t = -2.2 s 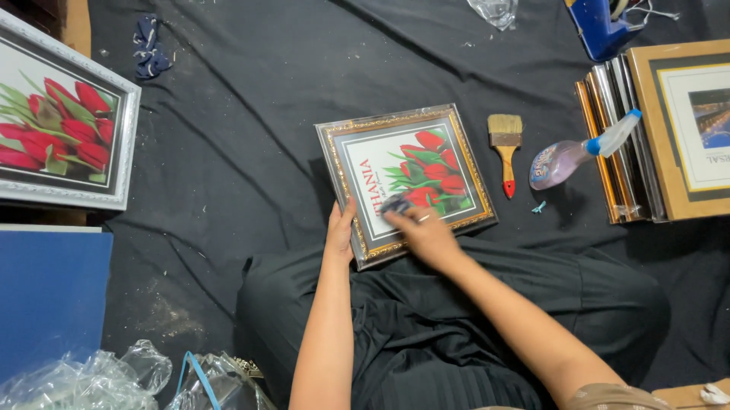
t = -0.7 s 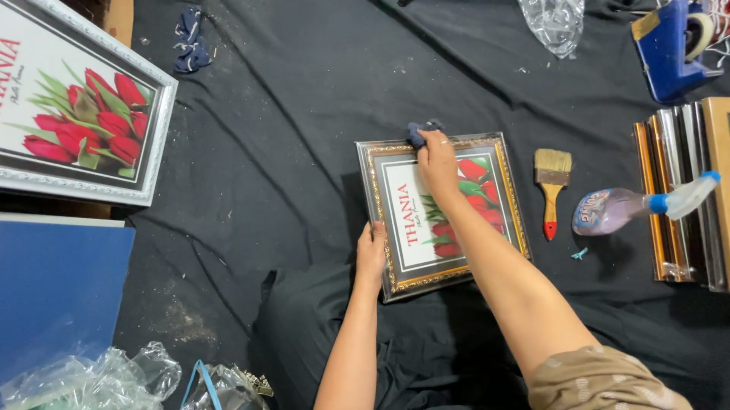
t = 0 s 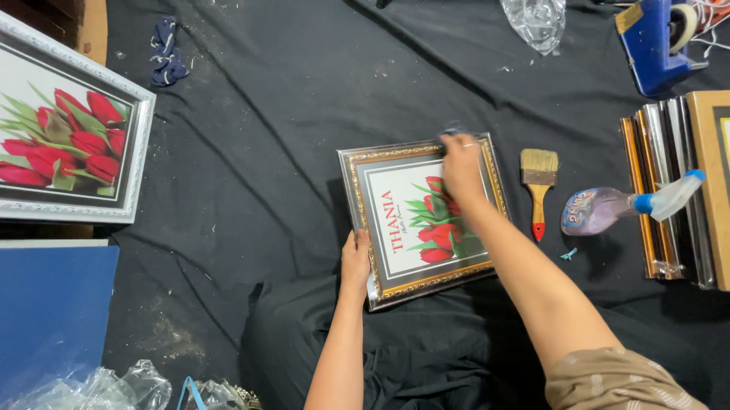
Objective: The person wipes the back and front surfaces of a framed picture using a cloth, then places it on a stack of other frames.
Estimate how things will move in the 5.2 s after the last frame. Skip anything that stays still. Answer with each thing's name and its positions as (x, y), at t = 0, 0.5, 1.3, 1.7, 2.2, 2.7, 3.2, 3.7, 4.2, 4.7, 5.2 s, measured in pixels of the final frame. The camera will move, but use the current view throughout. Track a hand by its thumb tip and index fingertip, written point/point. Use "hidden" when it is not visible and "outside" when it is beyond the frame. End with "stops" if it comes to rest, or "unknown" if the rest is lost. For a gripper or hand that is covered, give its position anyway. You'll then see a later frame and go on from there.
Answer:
gold picture frame with tulip print: (424, 219) (428, 219) (425, 219) (427, 217) (427, 215) (426, 212) (427, 210) (429, 211) (430, 209) stops
navy cloth with white grid lines: (452, 137) (473, 130) (524, 220) (489, 251) (409, 281) (381, 290) (361, 174) (390, 230) (408, 127) (428, 251) (445, 244)
left hand: (365, 225)/(363, 219) (367, 222)/(365, 217) (359, 229)/(356, 226) (348, 248)/(370, 233) (337, 251)/(363, 227) (326, 251)/(360, 223) (356, 245)/(354, 224) (357, 238)/(356, 215) (360, 236)/(357, 217) (359, 236)/(354, 220) (360, 231)/(347, 225)
right hand: (452, 152)/(442, 137) (472, 152)/(465, 135) (516, 232)/(519, 219) (488, 262)/(495, 258) (403, 296)/(403, 298) (378, 312)/(362, 296) (363, 185)/(351, 166) (381, 256)/(375, 234) (393, 140)/(398, 122) (419, 289)/(412, 263) (465, 236)/(451, 228)

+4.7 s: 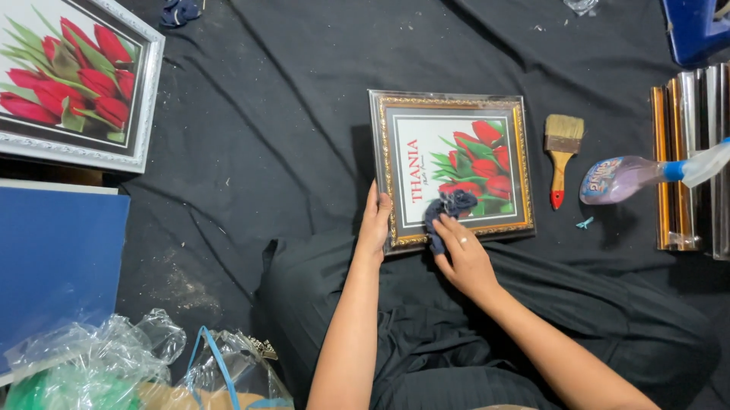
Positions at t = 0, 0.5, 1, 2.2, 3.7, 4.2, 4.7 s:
navy cloth with white grid lines: (448, 212) (466, 206) (469, 233) (436, 227) (450, 193) (489, 170) (481, 172)
left hand: (384, 192)/(376, 177) (380, 190)/(365, 185) (461, 220)/(451, 204) (445, 220)/(428, 194) (385, 258)/(359, 242) (480, 145)/(473, 120) (413, 150)/(406, 149)
right hand: (437, 250)/(432, 223) (487, 199)/(472, 191) (503, 221)/(476, 209) (436, 231)/(438, 221) (438, 257)/(436, 229) (494, 204)/(501, 208) (494, 236)/(530, 216)

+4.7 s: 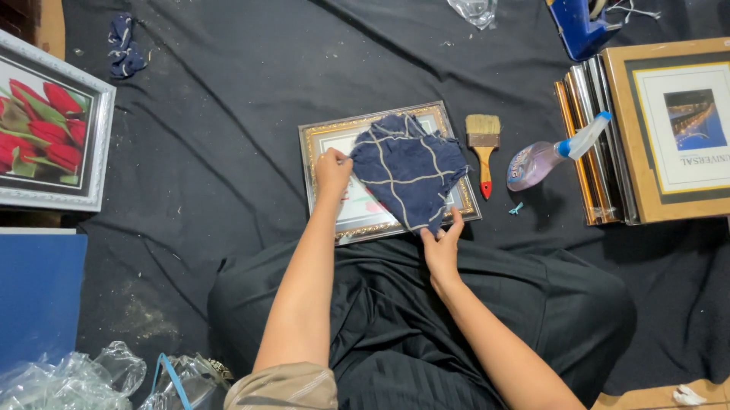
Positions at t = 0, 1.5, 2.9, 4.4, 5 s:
navy cloth with white grid lines: (408, 171) (387, 195) (373, 189) (386, 147) (354, 122)
left hand: (350, 160)/(344, 159) (387, 217)/(386, 187) (342, 199)/(331, 192) (311, 193)/(318, 193) (311, 191)/(319, 193)
right hand: (422, 226)/(454, 204) (416, 213)/(409, 200) (358, 220)/(364, 198) (383, 175)/(374, 159) (363, 151)/(351, 138)

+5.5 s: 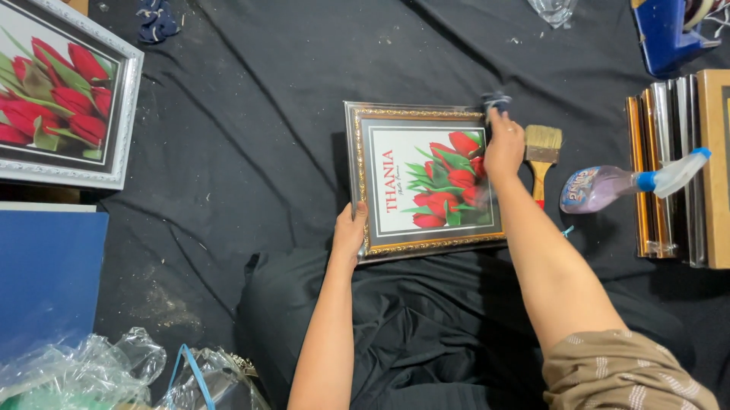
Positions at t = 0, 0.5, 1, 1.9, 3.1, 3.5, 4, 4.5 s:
navy cloth with white grid lines: (495, 106) (494, 206) (462, 116) (391, 215) (345, 100) (474, 95) (402, 122) (493, 172)
left hand: (364, 196)/(364, 197) (363, 196)/(363, 198) (359, 196)/(361, 197) (361, 193)/(362, 193) (360, 196)/(352, 188) stops
right hand: (499, 130)/(492, 109) (499, 239)/(486, 214) (467, 145)/(451, 132) (407, 243)/(387, 231) (367, 118)/(346, 108) (487, 120)/(470, 104) (408, 155)/(393, 138) (489, 202)/(486, 177)

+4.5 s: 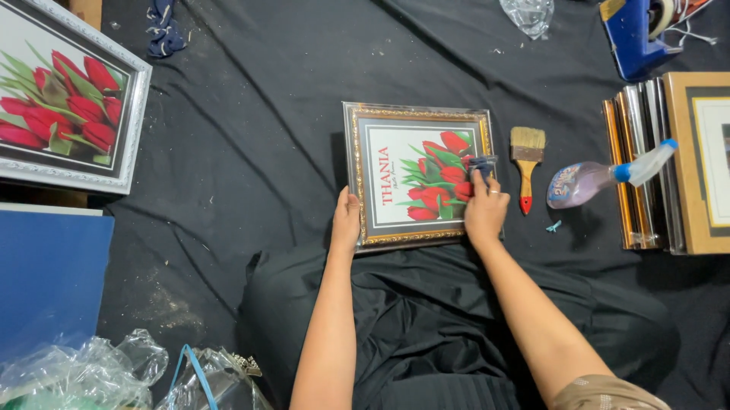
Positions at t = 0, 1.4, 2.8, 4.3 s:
navy cloth with white grid lines: (481, 167) (350, 230) (399, 190) (475, 103)
left hand: (350, 193)/(351, 186) (319, 210)/(356, 193) (336, 199)/(344, 194) (348, 191)/(348, 188)
right hand: (479, 196)/(476, 172) (361, 239)/(350, 236) (417, 196)/(403, 188) (474, 106)/(484, 108)

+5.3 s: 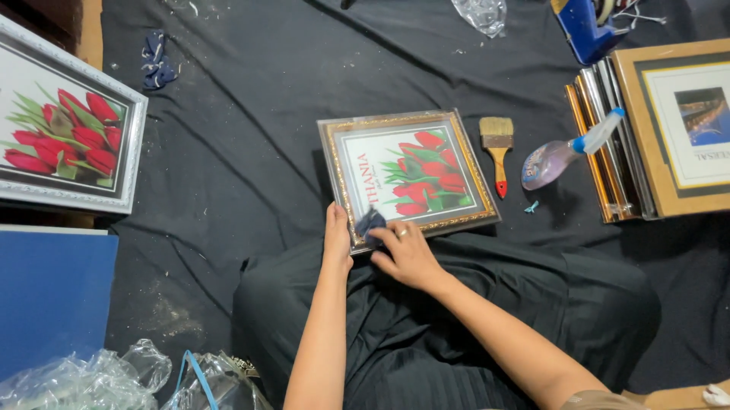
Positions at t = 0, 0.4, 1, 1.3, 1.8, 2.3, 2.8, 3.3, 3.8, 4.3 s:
gold picture frame with tulip print: (407, 180) (434, 181) (428, 169) (390, 164) (369, 178) (376, 180) (388, 183) (383, 180) (388, 180) (390, 177)
navy cloth with white grid lines: (371, 227) (407, 205) (381, 140) (350, 89) (385, 187) (326, 187) (337, 185) (431, 109) (439, 152) (398, 195)
left hand: (338, 203)/(343, 195) (356, 212)/(367, 213) (363, 236)/(352, 227) (346, 220)/(336, 214) (322, 204)/(312, 209) (325, 205)/(316, 212) (333, 203)/(334, 210) (334, 198)/(336, 206) (326, 201)/(333, 212) (344, 196)/(325, 189)
right hand: (375, 256)/(373, 232) (421, 219)/(407, 216) (405, 161)/(389, 145) (375, 112)/(358, 95) (403, 204)/(389, 197) (349, 199)/(333, 190) (355, 201)/(338, 188) (422, 120)/(425, 114) (439, 149)/(449, 161) (411, 211)/(396, 205)

